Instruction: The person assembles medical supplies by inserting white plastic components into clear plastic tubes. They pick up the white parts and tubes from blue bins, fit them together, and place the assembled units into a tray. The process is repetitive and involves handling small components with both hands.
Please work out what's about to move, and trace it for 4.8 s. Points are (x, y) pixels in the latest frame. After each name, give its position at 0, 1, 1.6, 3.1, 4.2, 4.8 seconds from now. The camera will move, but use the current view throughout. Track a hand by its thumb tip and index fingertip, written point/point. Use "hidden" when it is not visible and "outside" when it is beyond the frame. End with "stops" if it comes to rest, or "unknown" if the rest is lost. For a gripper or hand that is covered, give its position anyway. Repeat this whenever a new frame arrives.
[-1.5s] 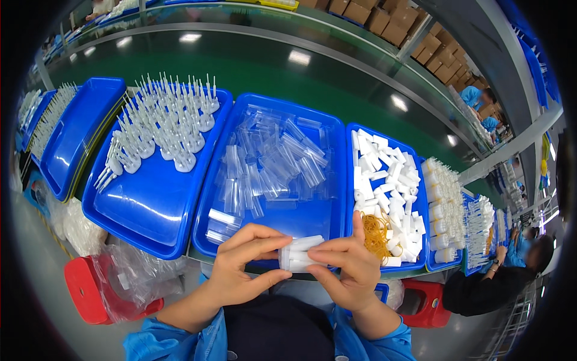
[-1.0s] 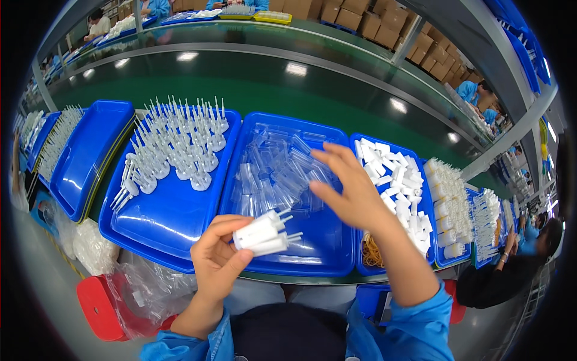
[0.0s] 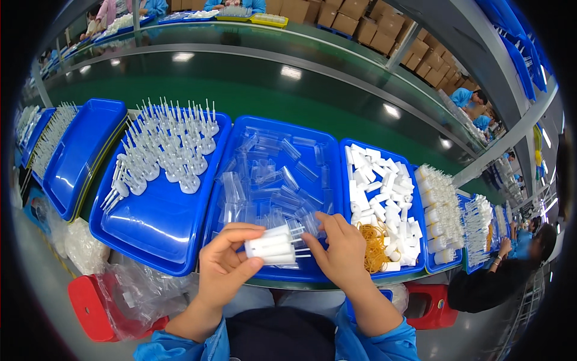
bundle of white plastic components: (272, 246) (302, 260) (302, 259) (308, 261) (296, 244) (275, 240)
clear plastic tube: (312, 226) (349, 255) (340, 262) (345, 257) (312, 230) hidden
left hand: (262, 262)/(258, 233) (294, 278)/(296, 254) (292, 275)/(296, 251) (303, 282)/(306, 257) (285, 261)/(284, 240) (270, 260)/(263, 228)
right hand: (311, 237)/(318, 220) (361, 259)/(358, 246) (353, 265)/(352, 249) (345, 259)/(359, 232) (296, 263)/(325, 222) (315, 223)/(318, 211)

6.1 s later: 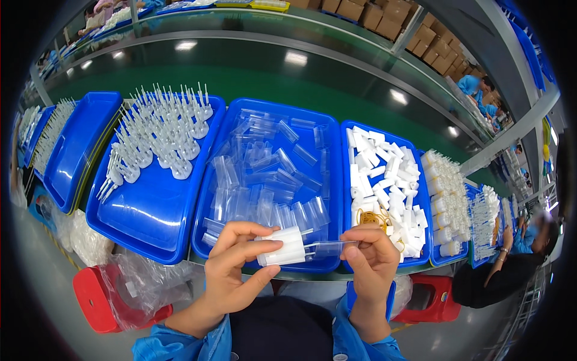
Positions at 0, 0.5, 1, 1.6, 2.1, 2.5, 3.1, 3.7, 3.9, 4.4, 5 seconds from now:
bundle of white plastic components: (281, 247) (284, 247) (287, 248) (295, 241) (299, 238) (285, 228) (272, 235) (283, 246) (285, 247) stops
clear plastic tube: (333, 248) (326, 250) (322, 251) (328, 235) (315, 226) hidden hidden hidden hidden hidden hidden
clear plastic tube: hidden hidden hidden hidden hidden hidden (310, 209) (358, 240) (344, 239) (334, 245) (327, 247)
left hand: (278, 268)/(280, 245) (280, 268)/(284, 247) (282, 268)/(295, 251) (293, 260)/(294, 240) (301, 257)/(294, 237) (284, 246)/(272, 220) (267, 254)/(262, 223) (280, 266)/(279, 241) (282, 268)/(280, 242) (282, 266)/(281, 242) (285, 268)/(289, 246)
right hand: (345, 250)/(347, 235) (338, 253)/(338, 239) (335, 250)/(336, 240) (303, 250)/(341, 218) (281, 253)/(322, 218) (284, 257)/(314, 215) (318, 226)/(319, 210) (379, 231)/(365, 228) (372, 232)/(357, 227) (349, 243)/(347, 235) (337, 248)/(338, 240)

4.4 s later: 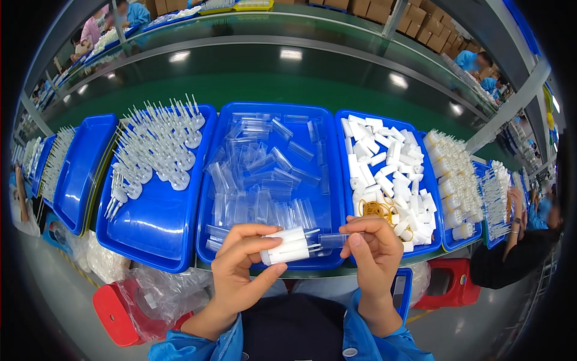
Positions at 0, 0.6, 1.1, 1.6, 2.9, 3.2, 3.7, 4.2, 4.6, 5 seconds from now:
bundle of white plastic components: (285, 246) (290, 247) (293, 250) (300, 239) (280, 241) (284, 245) (287, 244) (289, 246) (296, 242) (301, 242)
clear plastic tube: (335, 241) (328, 243) (327, 243) (323, 225) hidden hidden hidden hidden hidden hidden
clear plastic tube: hidden hidden hidden hidden (346, 228) (341, 235) (329, 244) (328, 243) (332, 239) (325, 227)
left hand: (284, 266)/(280, 242) (289, 267)/(290, 246) (291, 267)/(294, 253) (301, 253)/(284, 233) (280, 264)/(269, 233) (280, 265)/(278, 241) (284, 265)/(284, 240) (288, 263)/(295, 248) (295, 260)/(291, 241) (306, 262)/(289, 238)
right hand: (351, 238)/(348, 229) (339, 244)/(339, 236) (335, 242)/(336, 230) (282, 257)/(330, 207) (355, 239)/(350, 217) (360, 232)/(355, 217) (346, 240)/(343, 229) (342, 240)/(342, 228) (334, 242)/(348, 218) (288, 260)/(336, 212)

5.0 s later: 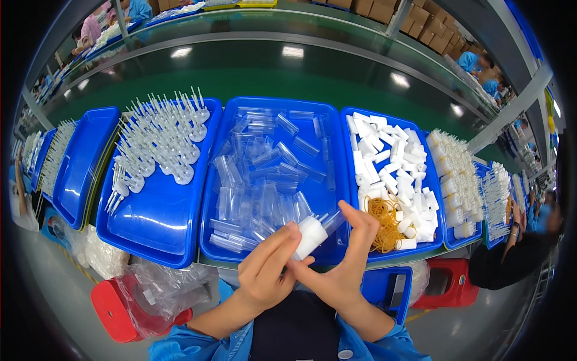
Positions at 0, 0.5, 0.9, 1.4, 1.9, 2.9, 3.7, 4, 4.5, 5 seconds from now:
bundle of white plastic components: (307, 237) (281, 220) (248, 213) (274, 232) (283, 242) (290, 243) (301, 237) (314, 236) (287, 222) (283, 223)
clear plastic tube: hidden hidden (305, 222) (357, 219) (338, 234) (333, 238) (331, 222) (324, 223) hidden hidden
yellow rubber band: hidden hidden hidden hidden hidden hidden hidden hidden (380, 251) (391, 241)
left hand: (312, 257)/(297, 233) (284, 240)/(263, 209) (250, 233)/(234, 200) (274, 253)/(262, 224) (285, 262)/(275, 236) (292, 263)/(292, 243) (305, 255)/(281, 221) (316, 255)/(288, 225) (288, 240)/(265, 204) (283, 240)/(257, 202)
right hand: (294, 256)/(343, 208) (295, 246)/(318, 203) (304, 237)/(307, 220) (358, 231)/(366, 210) (355, 235)/(350, 217) (343, 242)/(339, 226) (307, 251)/(341, 206) (298, 256)/(332, 218) (380, 253)/(390, 253) (386, 244)/(394, 243)

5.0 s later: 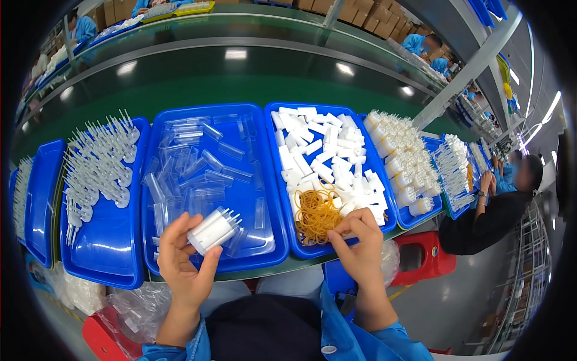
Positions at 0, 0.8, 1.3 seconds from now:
bundle of white plastic components: (213, 231) (216, 239) (228, 252)
yellow rubber band: (334, 231) (344, 211) (313, 226)
left hand: (218, 248)/(183, 215) (216, 256)/(205, 224) (225, 267)/(217, 235)
right hand: (330, 235)/(339, 233) (354, 202)/(359, 204) (331, 221)/(318, 219)

